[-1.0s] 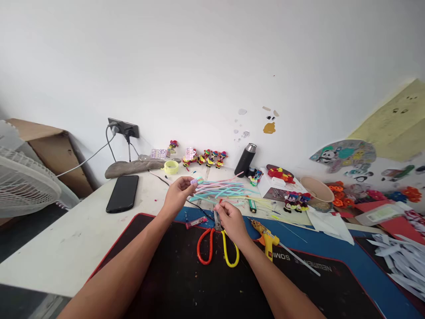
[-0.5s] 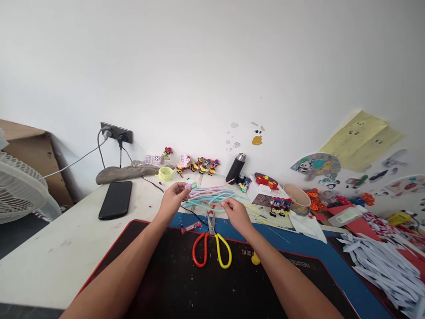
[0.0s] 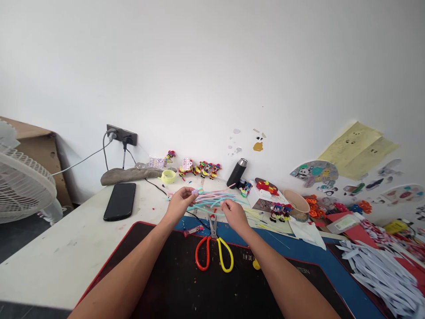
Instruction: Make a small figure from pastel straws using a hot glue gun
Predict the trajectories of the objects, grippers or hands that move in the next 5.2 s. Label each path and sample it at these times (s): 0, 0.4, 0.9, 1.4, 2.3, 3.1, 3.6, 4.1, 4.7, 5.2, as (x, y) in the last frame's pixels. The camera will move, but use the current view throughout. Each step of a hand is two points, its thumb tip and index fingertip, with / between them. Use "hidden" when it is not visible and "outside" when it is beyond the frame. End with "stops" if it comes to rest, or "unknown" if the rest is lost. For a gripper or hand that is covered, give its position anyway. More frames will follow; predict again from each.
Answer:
small purple and mint pipe-cleaner figure: (197, 191) (198, 193) (196, 191) (198, 193) (199, 196) (200, 196) (201, 199) stops
left hand: (200, 192)/(195, 192) (201, 193)/(196, 193) (201, 191)/(195, 192) (202, 191)/(197, 194) (203, 193)/(198, 196) (203, 192)/(199, 196) (204, 195)/(200, 198) stops
right hand: (222, 203)/(223, 211) (227, 201)/(232, 211) (224, 210)/(223, 210) (221, 199)/(219, 200) (216, 204)/(216, 204) (216, 193)/(215, 194) (219, 198)/(219, 200) (222, 192)/(220, 194) (217, 194)/(215, 196) (224, 185)/(225, 190)

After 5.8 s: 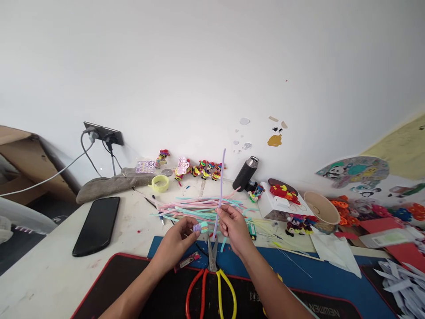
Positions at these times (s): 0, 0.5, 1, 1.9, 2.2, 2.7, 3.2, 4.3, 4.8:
small purple and mint pipe-cleaner figure: (201, 228) (207, 240) (203, 241) stops
long lavender pipe cleaner: (220, 195) (219, 245) (201, 263) (187, 269) (187, 269) (188, 269) (184, 254) stops
yellow hot glue gun: (268, 279) (268, 279) (268, 279) (267, 275) (265, 274) (251, 254) (227, 211) (227, 220) (225, 222)
left hand: (201, 229)/(199, 226) (206, 239)/(206, 233) (192, 221)/(197, 225) (194, 223)/(196, 227) (195, 224)/(196, 230) (198, 224)/(199, 230) (194, 217)/(195, 224) (199, 220)/(198, 229) (200, 222)/(199, 232)
right hand: (217, 207)/(218, 212) (219, 248)/(217, 256) (204, 285)/(206, 286) (267, 289)/(271, 299) (264, 284)/(270, 298) (252, 259)/(248, 269) (228, 212)/(216, 219) (227, 219)/(214, 229) (220, 221)/(211, 235)

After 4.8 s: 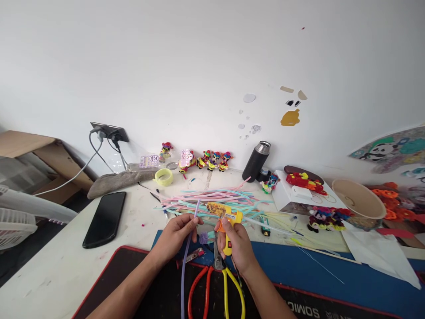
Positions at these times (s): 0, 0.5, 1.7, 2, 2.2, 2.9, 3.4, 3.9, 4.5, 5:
right hand: (222, 217)/(215, 231) (222, 215)/(217, 235) (222, 215)/(220, 237) (221, 215)/(220, 237) (219, 216)/(218, 240) (220, 216)/(218, 239) (218, 218)/(218, 241) stops

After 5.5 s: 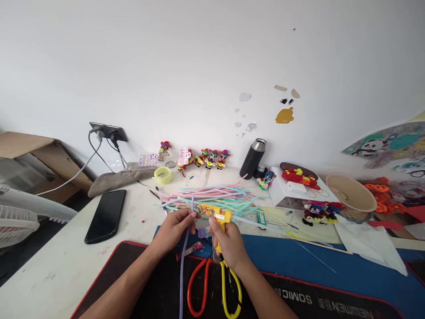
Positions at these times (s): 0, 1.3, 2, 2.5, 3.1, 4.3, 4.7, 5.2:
small purple and mint pipe-cleaner figure: (205, 232) (205, 232) (205, 232) (205, 232) (205, 232) (200, 204) (203, 208) (202, 207)
long lavender pipe cleaner: (183, 253) (183, 247) (197, 279) (202, 293) (297, 266) (215, 253) (221, 259) (221, 262)
yellow hot glue gun: (220, 216) (279, 262) stops
left hand: (198, 211)/(198, 221) (194, 213)/(192, 229) (210, 245)/(216, 260) (213, 256)/(218, 280) (179, 212)/(186, 219) (204, 208)/(205, 203) (207, 213)/(205, 206) (205, 212)/(206, 201)
right hand: (210, 216)/(209, 233) (288, 268)/(292, 295) (219, 242)/(215, 248) (217, 255)/(217, 257) (298, 181)/(300, 189) (206, 213)/(210, 222) (210, 220)/(214, 229) (209, 223)/(211, 230)

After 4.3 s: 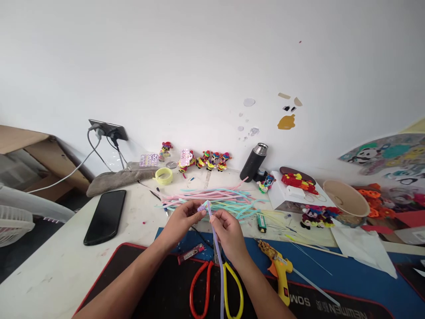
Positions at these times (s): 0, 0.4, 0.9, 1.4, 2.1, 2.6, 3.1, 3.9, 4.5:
small purple and mint pipe-cleaner figure: (204, 206) (207, 210) (206, 210) (208, 209) (209, 211) (209, 212) (208, 213) (208, 217) (207, 219)
long lavender pipe cleaner: (219, 255) (225, 262) (224, 264) (224, 265) (225, 267) (223, 269) (220, 272) (220, 278) (221, 280)
right hand: (211, 215)/(213, 224) (214, 223)/(218, 231) (212, 225)/(214, 233) (212, 226)/(215, 234) (212, 227)/(215, 234) (211, 228)/(214, 234) (210, 229)/(210, 235) stops

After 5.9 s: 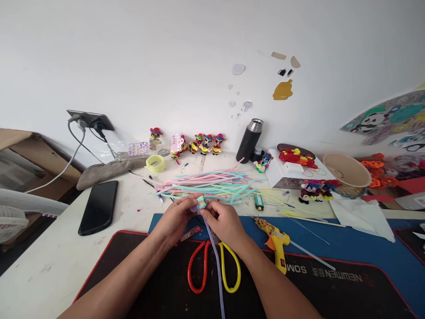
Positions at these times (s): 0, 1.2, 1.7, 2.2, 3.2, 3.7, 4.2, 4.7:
small purple and mint pipe-cleaner figure: (200, 204) (198, 210) (199, 210) (198, 211) (196, 213) (198, 209) (203, 202) (203, 203)
long lavender pipe cleaner: (217, 259) (217, 259) (215, 257) (215, 256) (214, 258) (210, 257) (213, 254) (208, 255)
left hand: (200, 199)/(202, 197) (199, 206)/(206, 204) (198, 207)/(206, 205) (198, 206)/(205, 205) (199, 207)/(207, 207) (190, 187)/(196, 190) (203, 214)/(203, 196) (198, 210)/(203, 198)
right hand: (201, 210)/(205, 218) (202, 215)/(197, 202) (200, 215)/(199, 206) (200, 215)/(199, 207) (199, 217)/(197, 208) (199, 213)/(201, 206) (204, 206)/(207, 202) (203, 206)/(206, 202)

